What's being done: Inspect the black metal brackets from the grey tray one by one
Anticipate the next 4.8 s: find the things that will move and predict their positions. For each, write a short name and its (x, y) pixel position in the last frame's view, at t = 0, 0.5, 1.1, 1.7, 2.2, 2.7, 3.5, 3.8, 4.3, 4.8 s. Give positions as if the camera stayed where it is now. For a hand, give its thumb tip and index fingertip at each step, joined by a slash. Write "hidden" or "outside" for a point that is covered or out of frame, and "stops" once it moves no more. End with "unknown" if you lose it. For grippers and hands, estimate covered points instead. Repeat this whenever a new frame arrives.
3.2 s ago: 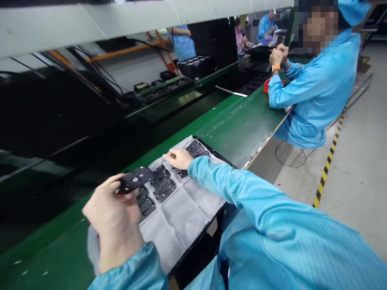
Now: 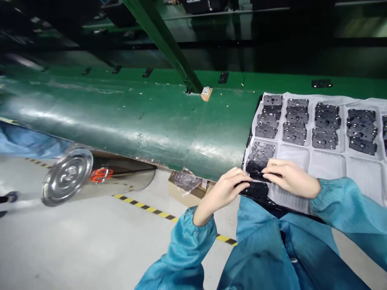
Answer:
black metal bracket: (255, 190) (257, 189) (257, 189) (256, 186) (254, 185) (253, 188) (258, 186) (256, 183) (254, 177) (254, 179)
black metal bracket: (255, 170) (260, 172) (267, 168) (300, 147) (306, 147) (306, 150) (296, 162) (293, 162) (290, 161) (288, 161)
black metal bracket: hidden hidden (263, 170) (290, 152) stops
left hand: (249, 186)/(255, 182) (251, 177)/(256, 165) (250, 174)/(255, 161) (254, 190)/(258, 178) (249, 175)/(254, 175) (250, 179)/(254, 175) (259, 191)/(258, 177) (256, 189)/(253, 178) (258, 181)/(252, 181) (258, 187)/(263, 175)
right hand: (266, 176)/(262, 178) (263, 179)/(263, 167) (275, 171)/(273, 169) (304, 150)/(306, 150) (314, 147)/(312, 152) (314, 150)/(312, 148) (309, 168)/(303, 161) (303, 175)/(299, 168) (299, 170)/(297, 165) (298, 168)/(297, 166)

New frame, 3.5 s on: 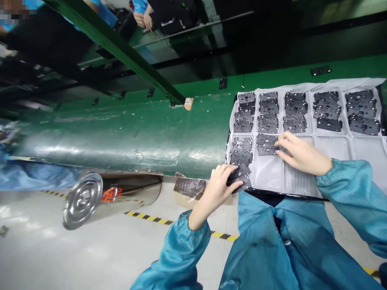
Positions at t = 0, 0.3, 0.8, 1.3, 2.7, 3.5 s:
black metal bracket: (239, 176) (240, 175) (236, 169) (238, 172) (236, 156) (236, 156)
black metal bracket: (270, 149) (268, 150) (266, 149) (264, 148) (251, 157) (261, 151)
left hand: (241, 181)/(239, 169) (241, 180)/(237, 170) (238, 171)/(234, 173) (241, 178)/(245, 166) (237, 96)/(239, 92) (226, 175)/(223, 178)
right hand: (279, 152)/(276, 147) (278, 159)/(275, 154) (276, 156)/(275, 152) (275, 154)/(275, 153) (260, 153)/(261, 157) (270, 151)/(272, 148)

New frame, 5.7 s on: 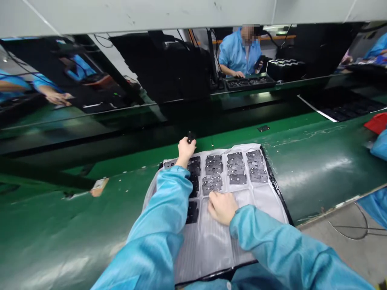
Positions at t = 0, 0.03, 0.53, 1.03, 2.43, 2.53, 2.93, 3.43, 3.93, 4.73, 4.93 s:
black metal bracket: (190, 137) (193, 136) (219, 168) (223, 167) (226, 168) (227, 164) (229, 170) (221, 168) (222, 173) stops
left hand: (199, 139)/(197, 139) (199, 139)/(197, 139) (221, 171)/(218, 167) (221, 172)/(219, 169) (223, 172)/(225, 171) (223, 173)/(226, 171) (225, 174)/(228, 171) (217, 169)/(217, 164) (216, 169)/(219, 165) (212, 169)/(216, 168) (212, 169)/(216, 168)
right hand: (209, 203)/(211, 202) (209, 202)/(211, 202) (224, 158)/(223, 157) (229, 162)/(225, 161) (232, 162)/(231, 160) (233, 161)/(233, 160) (233, 162)/(233, 165) (274, 145)/(280, 141) (224, 168)/(227, 167) (218, 174)/(220, 166) (218, 174)/(221, 166)

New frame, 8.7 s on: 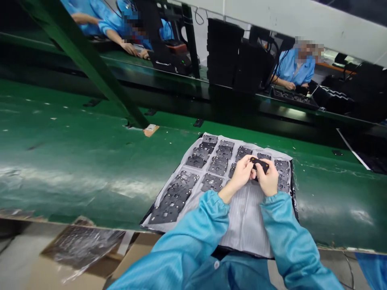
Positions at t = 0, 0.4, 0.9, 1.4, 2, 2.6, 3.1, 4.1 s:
black metal bracket: (260, 165) (263, 163) (260, 168) (259, 168) (257, 165) (263, 166) (196, 187) (163, 214)
left hand: (255, 163)/(257, 159) (258, 164)/(259, 157) (257, 161)/(256, 161) (253, 161)/(253, 162) (251, 160)/(253, 159) (258, 163)/(259, 161) (189, 181)/(189, 178) (168, 214)/(170, 204)

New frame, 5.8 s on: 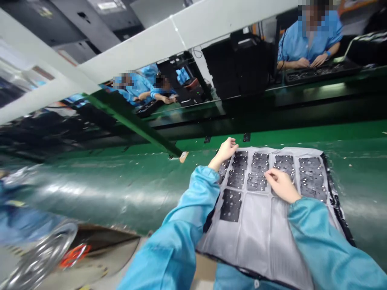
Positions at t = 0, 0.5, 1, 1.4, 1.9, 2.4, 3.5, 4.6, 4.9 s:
right hand: (267, 175)/(265, 179) (273, 171)/(269, 175) (287, 160)/(284, 159) (285, 161)/(284, 159) (286, 162)/(286, 165) (290, 164)/(289, 168) (290, 164)/(288, 169) (291, 164)/(290, 170) (300, 167)/(293, 161)

